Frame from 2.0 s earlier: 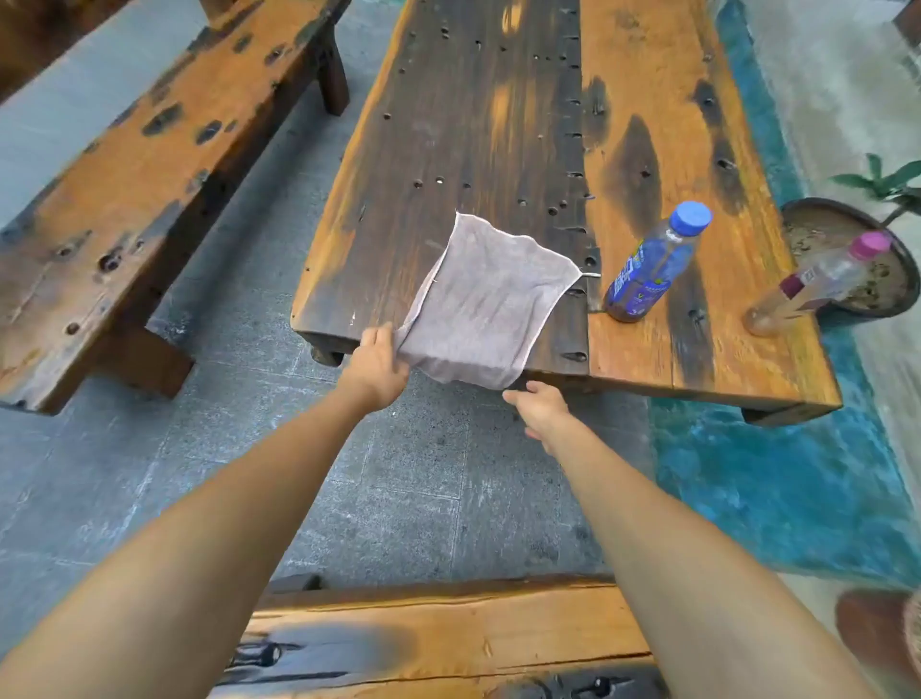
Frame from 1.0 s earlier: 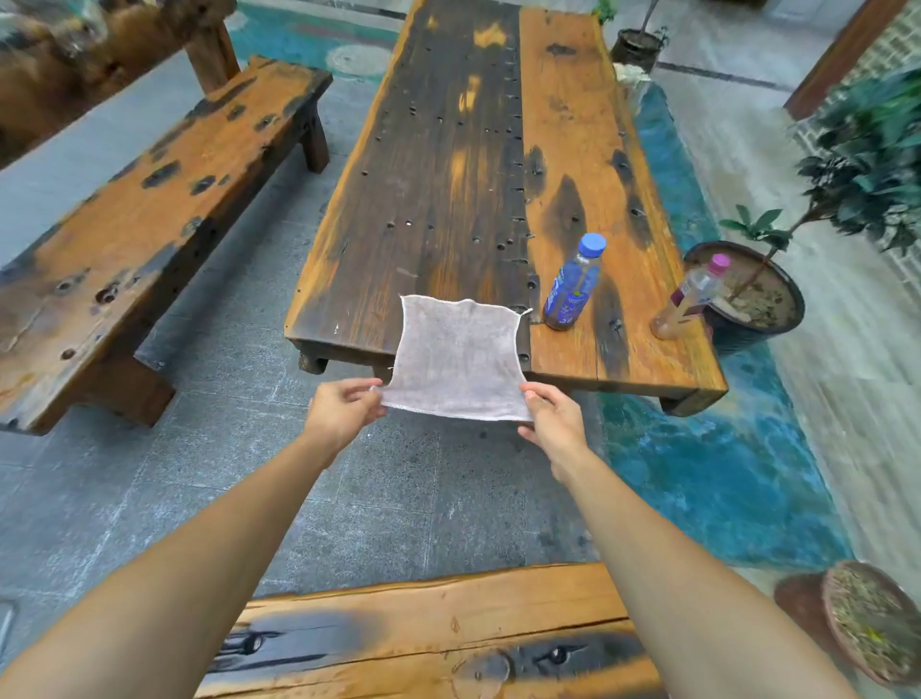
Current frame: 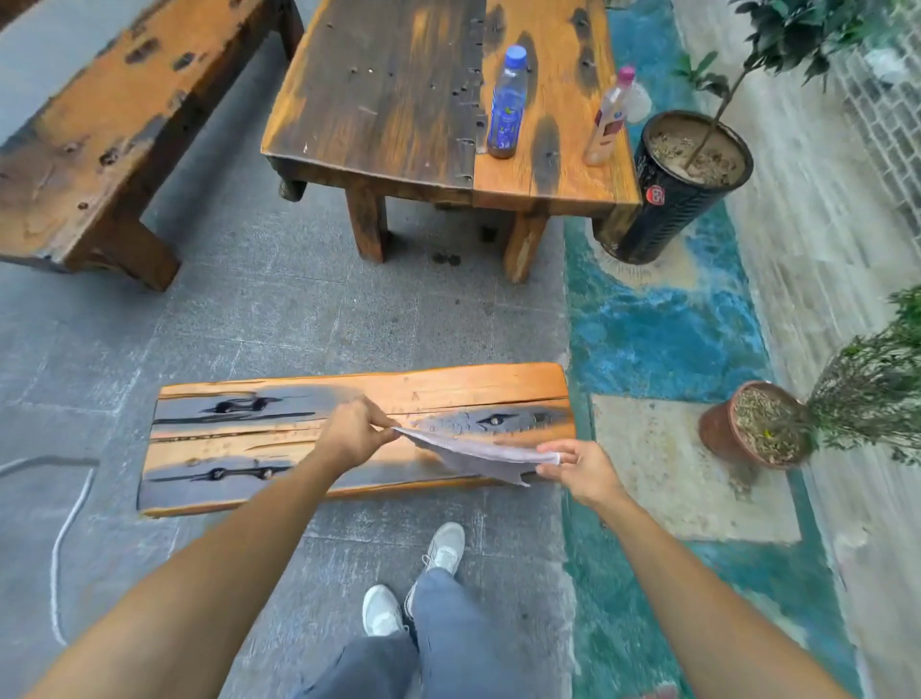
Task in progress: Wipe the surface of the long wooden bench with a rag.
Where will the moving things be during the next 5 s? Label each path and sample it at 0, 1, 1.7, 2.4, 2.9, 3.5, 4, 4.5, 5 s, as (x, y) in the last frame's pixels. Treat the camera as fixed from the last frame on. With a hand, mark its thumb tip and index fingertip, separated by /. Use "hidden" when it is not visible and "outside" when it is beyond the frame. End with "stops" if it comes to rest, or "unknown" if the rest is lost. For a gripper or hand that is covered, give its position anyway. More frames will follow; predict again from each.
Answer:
light gray cloth rag: (479, 454) (561, 439) (529, 422) (506, 418) (314, 421) (196, 449) (345, 451) (531, 428) (540, 440)
left hand: (396, 434)/(396, 429) (506, 424)/(505, 427) (516, 402)/(515, 376) (492, 411)/(485, 387) (287, 408)/(273, 388) (149, 460)/(123, 458) (348, 462)/(328, 448) (532, 447)/(525, 424) (539, 434)/(532, 415)
right hand: (538, 476)/(536, 458) (618, 435)/(613, 433) (541, 400)/(551, 376) (506, 406)/(519, 388) (300, 398)/(310, 375) (154, 439)/(142, 422) (357, 452)/(344, 433) (544, 444)/(548, 421) (551, 435)/(562, 420)

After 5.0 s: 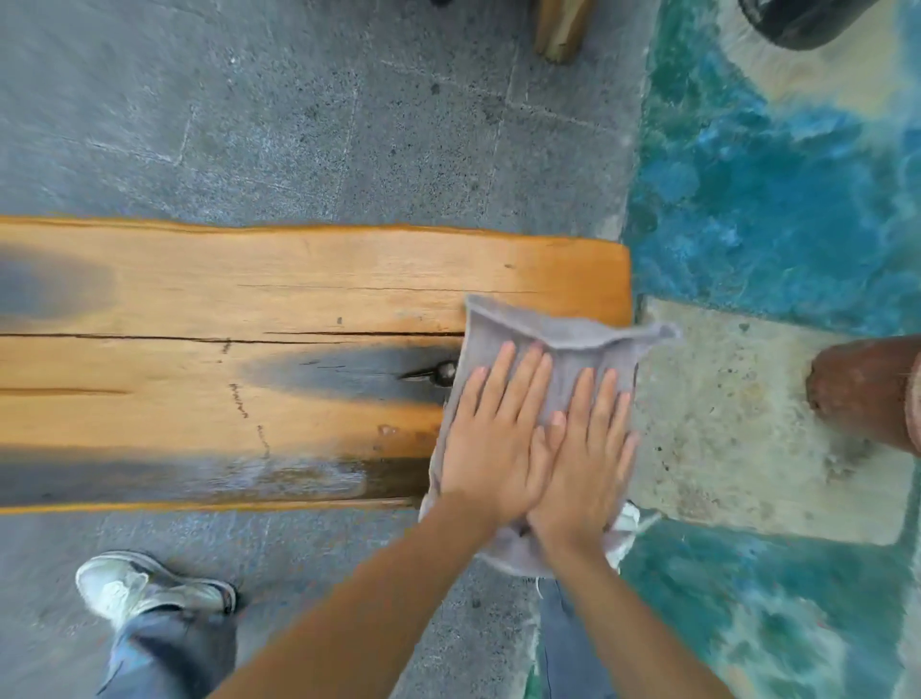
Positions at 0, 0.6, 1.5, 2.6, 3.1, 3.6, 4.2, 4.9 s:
light gray cloth rag: (544, 425) (441, 337) (163, 418) outside outside outside outside outside
left hand: (544, 419)/(537, 365) (410, 360)/(396, 296) (99, 442)/(102, 392) outside outside outside outside outside
right hand: (572, 419)/(603, 382) (456, 350)/(489, 306) (156, 420)/(189, 388) outside outside outside outside outside

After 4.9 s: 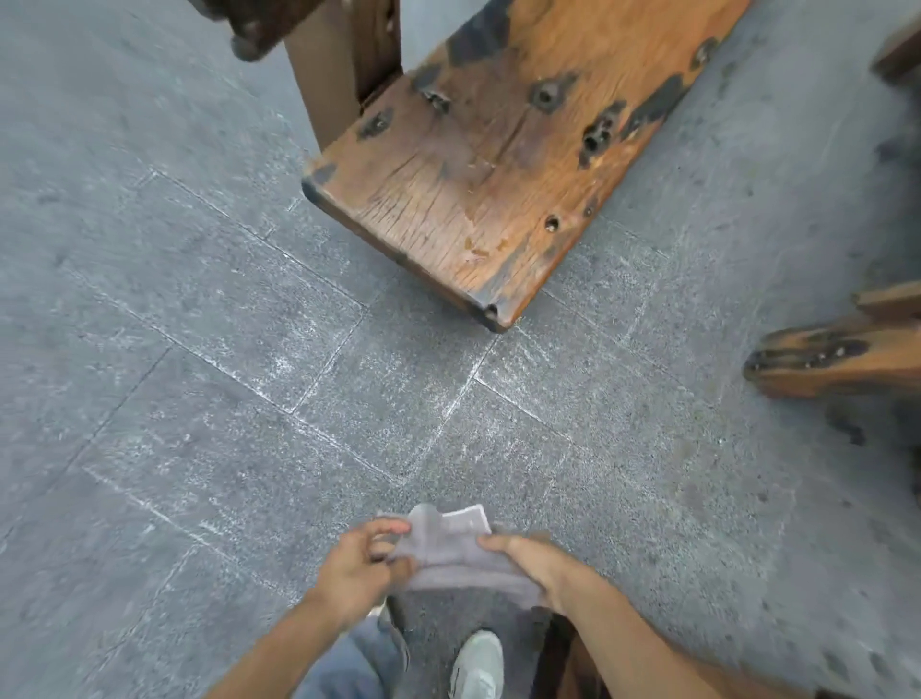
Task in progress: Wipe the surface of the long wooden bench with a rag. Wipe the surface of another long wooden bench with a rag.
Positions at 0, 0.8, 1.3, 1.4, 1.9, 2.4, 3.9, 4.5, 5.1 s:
light gray cloth rag: (453, 555) (545, 393) (555, 275) (528, 216) (429, 181) (491, 218) (582, 173) (609, 132) (573, 42)
left hand: (409, 576)/(406, 541) (520, 415)/(508, 401) (504, 320)/(486, 303) (461, 252)/(448, 236) (418, 198)/(393, 179) (496, 233)/(461, 227) (588, 178)/(582, 195) (616, 142)/(583, 142) (577, 44)/(542, 35)
right hand: (477, 544)/(484, 561) (582, 395)/(580, 389) (630, 261)/(615, 242) (605, 192)/(584, 170) (429, 181)/(412, 154) (499, 231)/(474, 201) (596, 176)/(591, 196) (625, 138)/(612, 133) (560, 22)/(537, 22)

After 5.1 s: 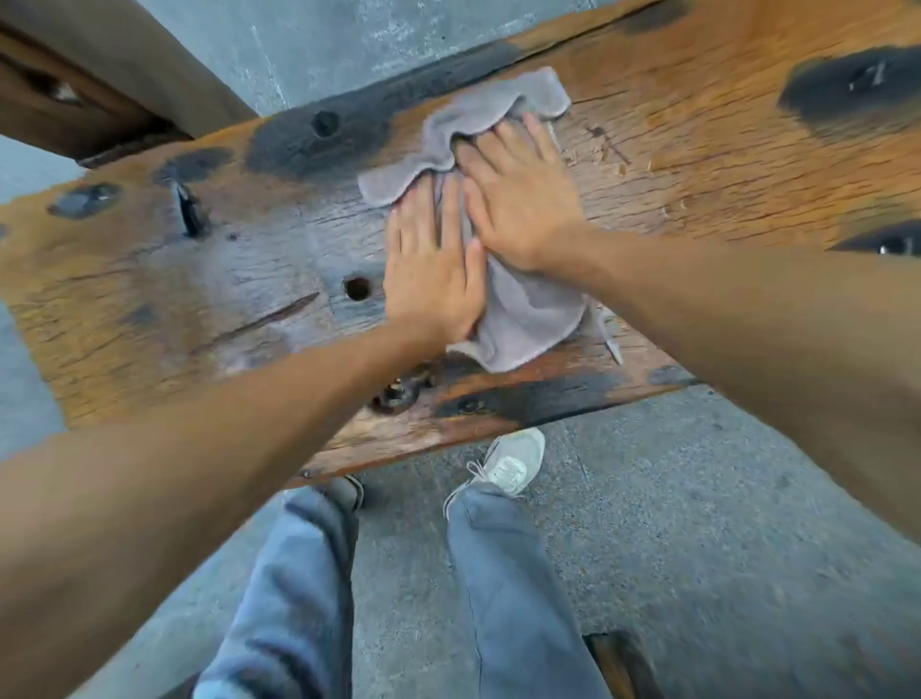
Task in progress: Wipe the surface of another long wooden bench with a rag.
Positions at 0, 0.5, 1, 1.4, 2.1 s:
light gray cloth rag: (489, 223) (506, 405) (576, 78) (637, 364) (705, 215)
left hand: (470, 239)/(440, 186) (482, 472)/(467, 412) (556, 53)/(520, 14) (649, 400)/(598, 358) (687, 269)/(653, 229)
right hand: (470, 187)/(465, 153) (517, 437)/(528, 404) (586, 73)/(577, 84) (645, 392)/(635, 350) (705, 245)/(716, 190)

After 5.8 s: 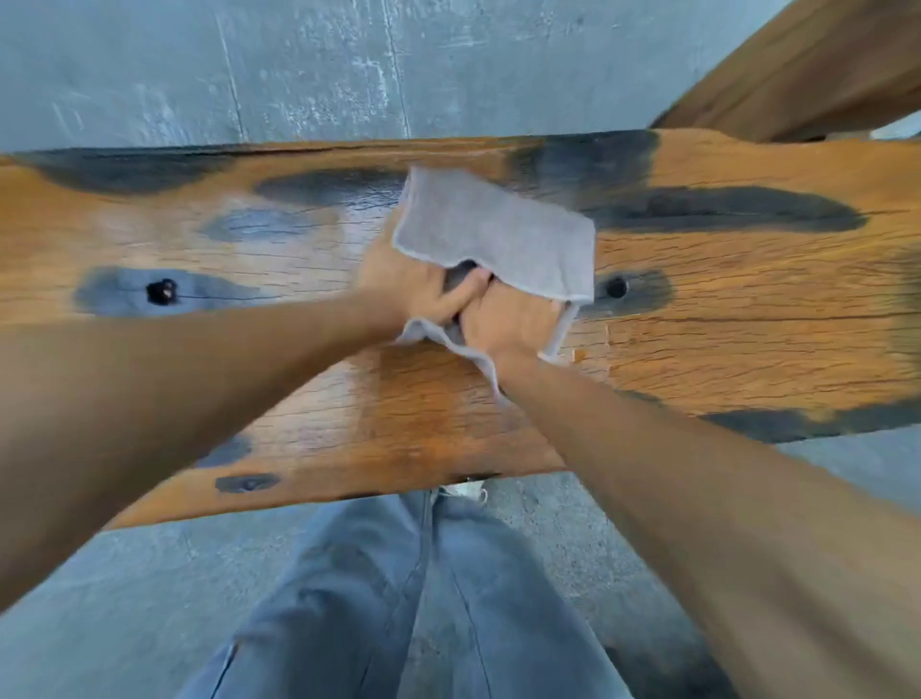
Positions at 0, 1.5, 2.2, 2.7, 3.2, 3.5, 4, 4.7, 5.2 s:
light gray cloth rag: (489, 267) (662, 378) (670, 423) (824, 246) outside outside outside (920, 413) outside
left hand: (486, 267)/(475, 227) (647, 416)/(680, 442) (650, 465)/(602, 439) (837, 269)/(795, 215) (906, 242)/(877, 186) outside outside (886, 451)/(886, 397) outside
right hand: (469, 281)/(477, 281) (688, 439)/(669, 447) (680, 424)/(664, 445) (824, 264)/(794, 291) outside/(908, 211) outside outside (869, 450)/(866, 417) outside

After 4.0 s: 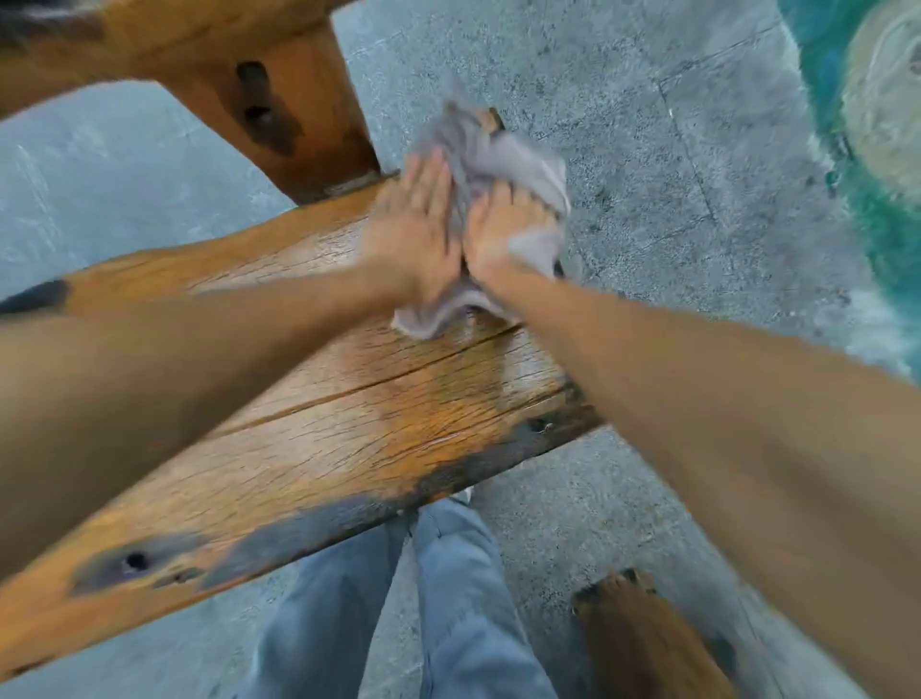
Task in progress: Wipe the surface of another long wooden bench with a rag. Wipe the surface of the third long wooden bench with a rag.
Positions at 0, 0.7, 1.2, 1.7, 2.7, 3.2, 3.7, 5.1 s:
light gray cloth rag: (482, 216) (505, 455) (522, 459) (819, 485) outside outside outside outside
left hand: (458, 224)/(436, 166) (432, 525)/(453, 452) (529, 452)/(549, 411) (780, 497)/(783, 493) outside outside outside outside
right hand: (482, 201)/(494, 197) (451, 516)/(469, 468) (549, 464)/(570, 445) (839, 514)/(845, 509) outside outside outside outside

